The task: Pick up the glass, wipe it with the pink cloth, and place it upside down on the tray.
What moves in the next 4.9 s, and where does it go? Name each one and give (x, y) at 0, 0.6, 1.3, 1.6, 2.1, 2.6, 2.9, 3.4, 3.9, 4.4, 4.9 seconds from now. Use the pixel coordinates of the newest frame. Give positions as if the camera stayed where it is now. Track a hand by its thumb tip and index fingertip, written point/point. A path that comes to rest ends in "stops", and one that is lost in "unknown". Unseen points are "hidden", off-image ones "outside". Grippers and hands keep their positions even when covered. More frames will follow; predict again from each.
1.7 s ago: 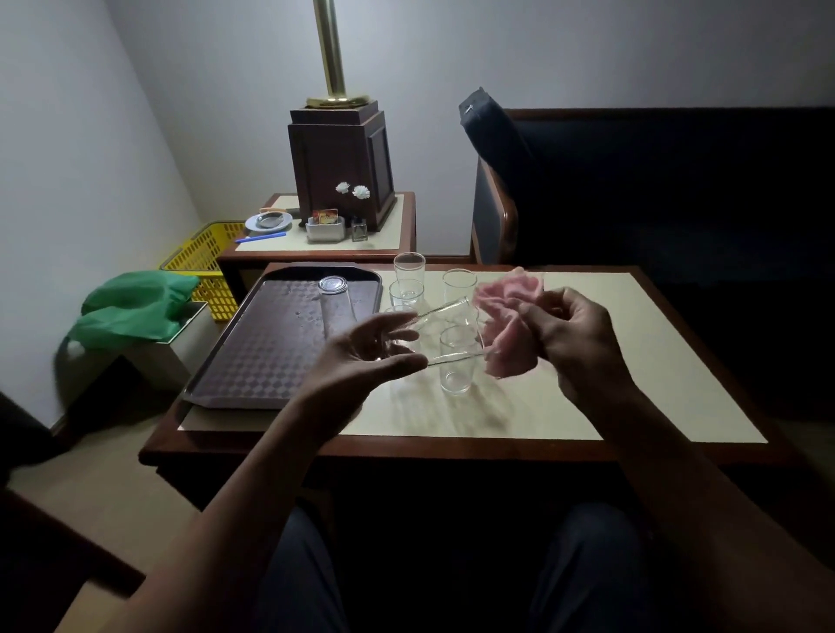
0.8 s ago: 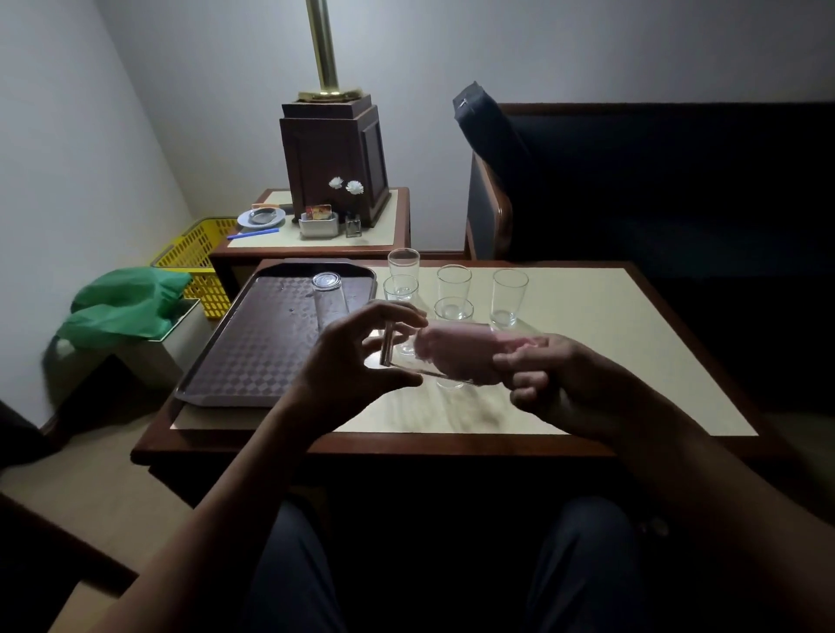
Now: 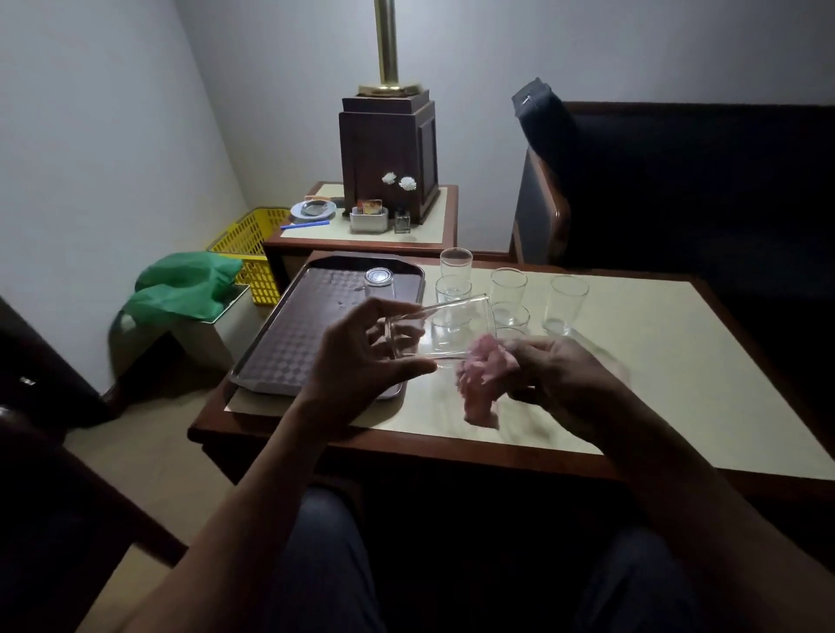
pink cloth: (484, 377) (458, 382) (516, 356) (533, 346) (519, 319) (522, 337) (545, 327) (554, 320) (556, 329) (554, 333) (549, 337)
clear drinking glass: (441, 329) (364, 327) (375, 327) stops
clear drinking glass: (450, 339) (450, 339) (450, 339) (445, 331) (468, 326) (489, 335) (508, 330) (523, 319) (526, 324) (523, 326) (520, 333)
left hand: (430, 371)/(416, 314) (375, 331)/(364, 296) (445, 326)/(419, 291) (463, 345)/(435, 330) (486, 367)/(471, 312) (513, 377)/(487, 302) (484, 322)/(490, 332) (488, 314)/(500, 327) (499, 320)/(499, 313) (494, 352)/(486, 312) (494, 364)/(487, 314)
right hand: (496, 339)/(481, 366) (471, 364)/(456, 361) (538, 350)/(521, 342) (552, 339)/(541, 326) (537, 325)/(519, 312) (527, 335)/(519, 339) (563, 320)/(550, 322) (572, 318)/(556, 328) (567, 318)/(555, 329) (564, 320)/(548, 334) (566, 326)/(551, 335)

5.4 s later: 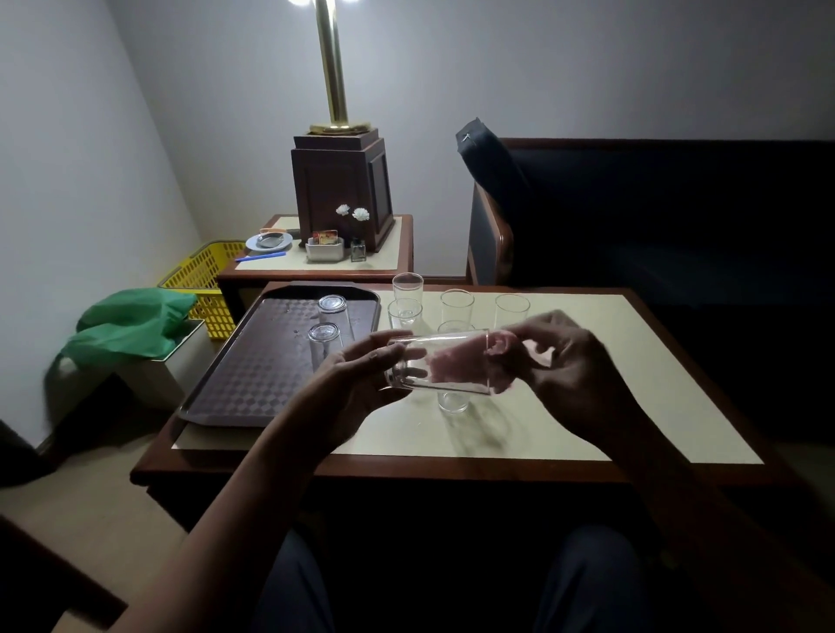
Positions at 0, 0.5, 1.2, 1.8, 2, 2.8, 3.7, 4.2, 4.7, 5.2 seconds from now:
pink cloth: (472, 362) (426, 381) (429, 381) (429, 369) (445, 372) (435, 372) (494, 345) (476, 361) (500, 358) (515, 336)
clear drinking glass: (444, 363) (453, 382) (446, 381) (452, 366) (456, 373) (446, 373) (470, 362) (444, 335) (485, 382) (454, 348)
left hand: (404, 348)/(412, 338) (413, 355)/(429, 362) (419, 355)/(438, 363) (427, 352)/(446, 353) (437, 403)/(431, 347) (440, 400)/(429, 348) (448, 399)/(439, 333) (472, 368)/(421, 333) (468, 422)/(443, 360) (447, 381)/(424, 347)
right hand: (495, 349)/(490, 337) (532, 408)/(434, 388) (472, 413)/(425, 381) (478, 402)/(439, 365) (473, 406)/(453, 364) (465, 374)/(456, 359) (499, 335)/(475, 342) (480, 342)/(491, 332) (515, 351)/(492, 353) (530, 320)/(522, 308)

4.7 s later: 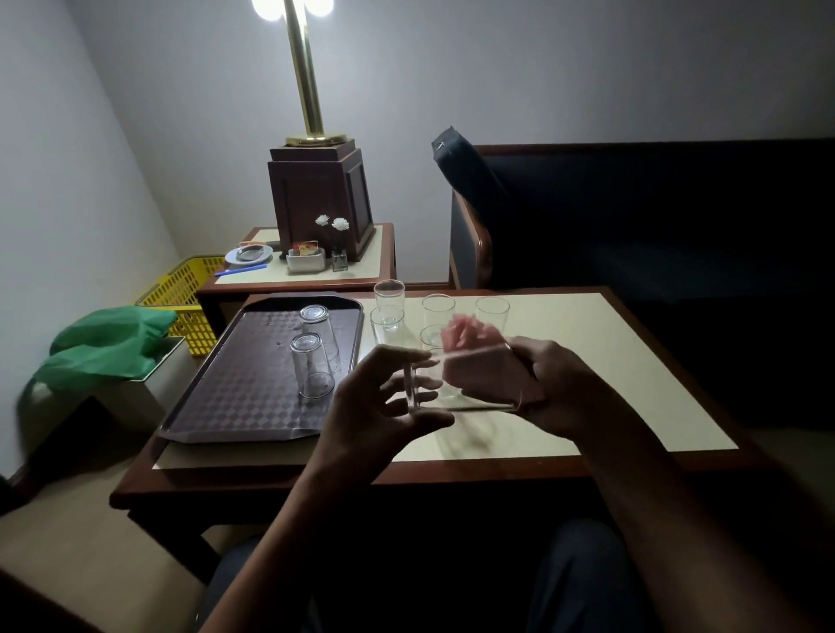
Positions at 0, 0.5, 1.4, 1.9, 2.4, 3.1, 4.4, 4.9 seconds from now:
pink cloth: (479, 358) (490, 335) (470, 371) (478, 370) (469, 387) (485, 389) (423, 352) (419, 336)
clear drinking glass: (463, 381) (432, 350) (411, 375) (411, 369) (416, 353) (419, 349) (397, 356) (396, 359)
left hand: (449, 421)/(422, 362) (427, 382)/(404, 351) (392, 368)/(395, 356) (387, 361)/(402, 363) (390, 395)/(380, 338) (429, 399)/(412, 325) (402, 334)/(415, 338) (402, 331)/(414, 338)
right hand: (493, 350)/(472, 354) (503, 318)/(496, 307) (451, 333)/(461, 322) (468, 338)/(463, 307) (457, 331)/(462, 309) (459, 333)/(472, 305) (419, 342)/(427, 292) (419, 361)/(427, 297)

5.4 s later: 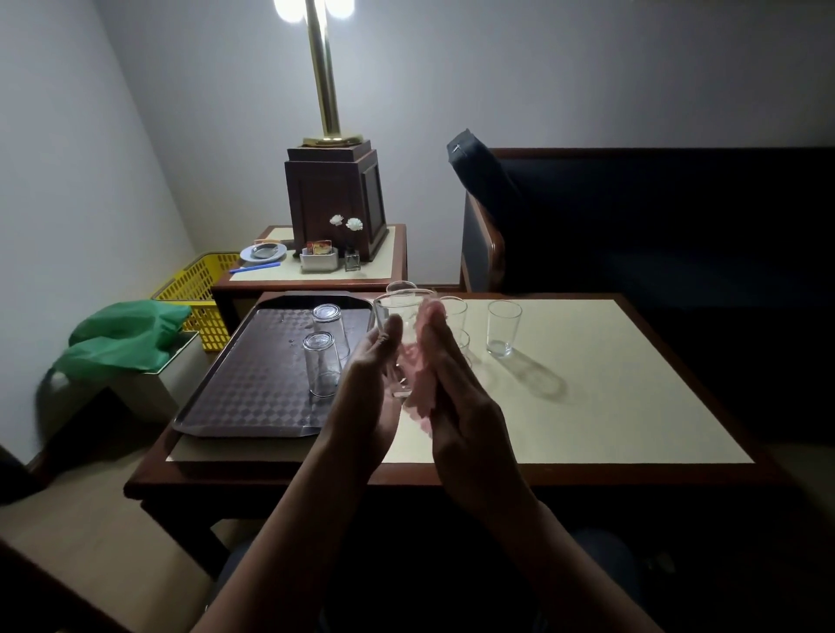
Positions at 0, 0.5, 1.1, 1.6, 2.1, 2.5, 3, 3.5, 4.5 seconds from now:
pink cloth: (423, 365) (413, 377) (428, 345) (436, 412) (458, 383) (472, 361) (456, 382) (451, 390) (448, 403)
clear drinking glass: (404, 341) (404, 339) (413, 364) (392, 339) (401, 343) (404, 334) (420, 334) (416, 334) (419, 348)
left hand: (399, 323)/(425, 327) (382, 322)/(411, 326) (408, 340)/(435, 334) (413, 340)/(389, 322) (402, 343)/(411, 341) (409, 341)/(406, 327) (415, 316)/(426, 330) (403, 331)/(416, 319) (425, 345)/(417, 341)
right hand: (431, 383)/(434, 312) (424, 382)/(432, 315) (432, 348)/(433, 288) (442, 374)/(439, 331) (475, 350)/(478, 340) (478, 336)/(461, 321) (451, 373)/(467, 334) (432, 374)/(466, 336) (454, 365)/(453, 358)

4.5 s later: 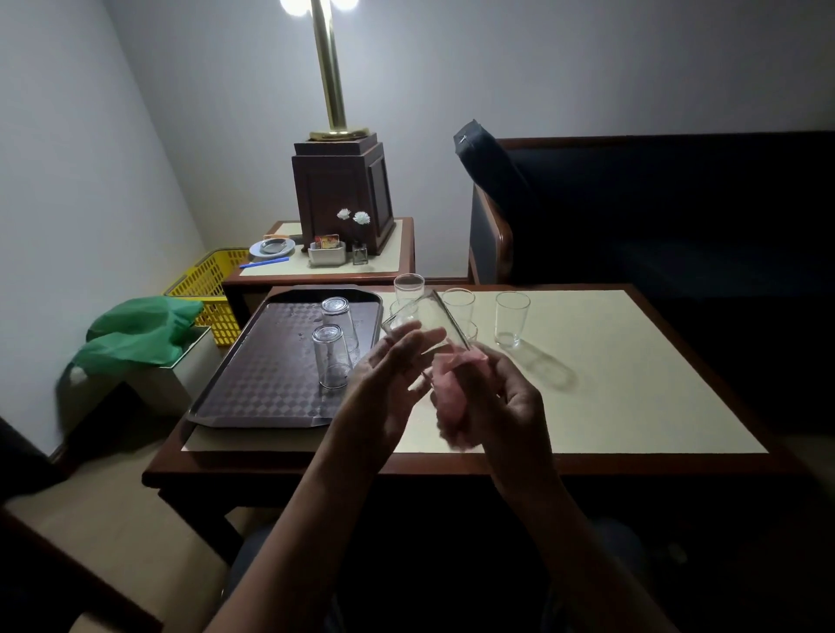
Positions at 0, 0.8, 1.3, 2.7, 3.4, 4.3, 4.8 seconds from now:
pink cloth: (455, 392) (499, 383) (509, 390) (448, 326) (451, 351) (445, 368) (458, 397)
clear drinking glass: (427, 338) (443, 399) (440, 367) (439, 358) (422, 351) (402, 342) (424, 355)
left hand: (432, 334)/(425, 331) (461, 407)/(454, 369) (427, 389)/(438, 356) (434, 347)/(446, 348) (424, 339)/(431, 343) (407, 324)/(390, 331) (442, 387)/(419, 332)
right hand: (461, 353)/(460, 347) (455, 343)/(453, 332) (470, 330)/(468, 327) (454, 309)/(444, 275) (457, 339)/(456, 317) (449, 372)/(455, 370) (471, 351)/(447, 354)

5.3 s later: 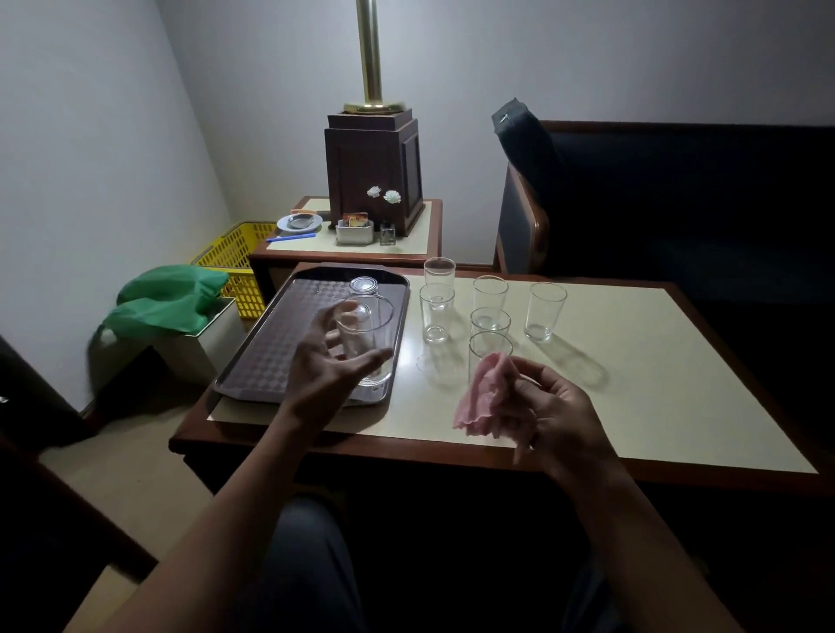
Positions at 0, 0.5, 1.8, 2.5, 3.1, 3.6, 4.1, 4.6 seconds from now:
pink cloth: (492, 401) (496, 390) (558, 381) (518, 363) (503, 377) (490, 389) (507, 356) (519, 358)
clear drinking glass: (367, 339) (314, 365) (350, 361) stops
clear drinking glass: (488, 355) (488, 355) (488, 355) (470, 369) (471, 361) (471, 353) (488, 322) (489, 325)
left hand: (398, 355)/(359, 307) (336, 384)/(316, 350) (490, 388)/(453, 348) (486, 355)/(473, 365) unknown
right hand: (508, 373)/(500, 364) (502, 368)/(495, 356) (564, 366)/(556, 357) (540, 358)/(518, 339) unknown

